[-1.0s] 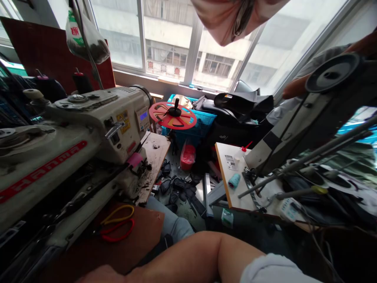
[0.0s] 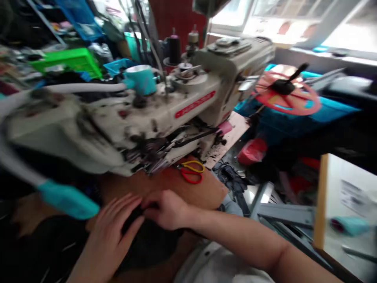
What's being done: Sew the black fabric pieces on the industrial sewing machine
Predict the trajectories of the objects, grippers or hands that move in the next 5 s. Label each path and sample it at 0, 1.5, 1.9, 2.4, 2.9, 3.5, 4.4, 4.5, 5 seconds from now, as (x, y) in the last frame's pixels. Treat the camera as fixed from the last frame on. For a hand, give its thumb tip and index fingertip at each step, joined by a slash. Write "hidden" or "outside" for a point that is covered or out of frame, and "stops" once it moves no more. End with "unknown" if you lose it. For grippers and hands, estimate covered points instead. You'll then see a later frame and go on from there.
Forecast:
black fabric piece with gray stripe: (147, 240) (153, 201) (156, 208) (168, 218) (173, 212) (169, 211) (160, 210) stops
left hand: (139, 215)/(140, 203) (143, 171)/(140, 163) (142, 168)/(136, 161) (153, 202)/(152, 182) (141, 194)/(147, 185) (145, 192)/(153, 184) (141, 185)/(147, 178) (141, 184)/(147, 177) (140, 181)/(144, 177)
right hand: (144, 216)/(139, 213) (143, 178)/(147, 181) (141, 177)/(148, 181) (149, 184)/(149, 180) (152, 192)/(155, 191) (152, 190)/(153, 187) (146, 186)/(149, 183) stops

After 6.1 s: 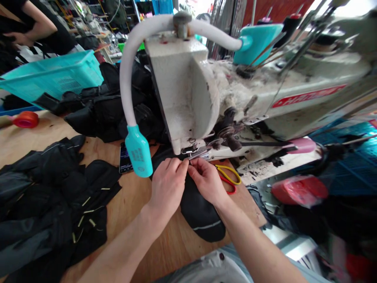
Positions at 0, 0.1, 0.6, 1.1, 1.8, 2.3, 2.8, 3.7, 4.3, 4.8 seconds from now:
black fabric piece with gray stripe: (193, 198) (192, 197) (195, 199) (197, 200) (190, 188) (189, 176) (188, 171) (181, 171) (183, 169) (174, 164)
left hand: (180, 167)/(186, 160) (178, 169)/(185, 160) (179, 171)/(186, 161) (183, 171)/(189, 163) (185, 180)/(192, 172) (179, 177)/(188, 167) (180, 180)/(191, 177) (154, 189)/(141, 178) (143, 186)/(151, 173) (166, 183)/(166, 173)
right hand: (186, 166)/(188, 169) (186, 167)/(188, 170) (186, 168)/(187, 169) (187, 168)/(185, 169) (189, 181)/(186, 179) (190, 176)/(187, 175) (189, 182)/(188, 180) (151, 189)/(149, 180) (167, 186)/(166, 188) (190, 176)/(189, 168)

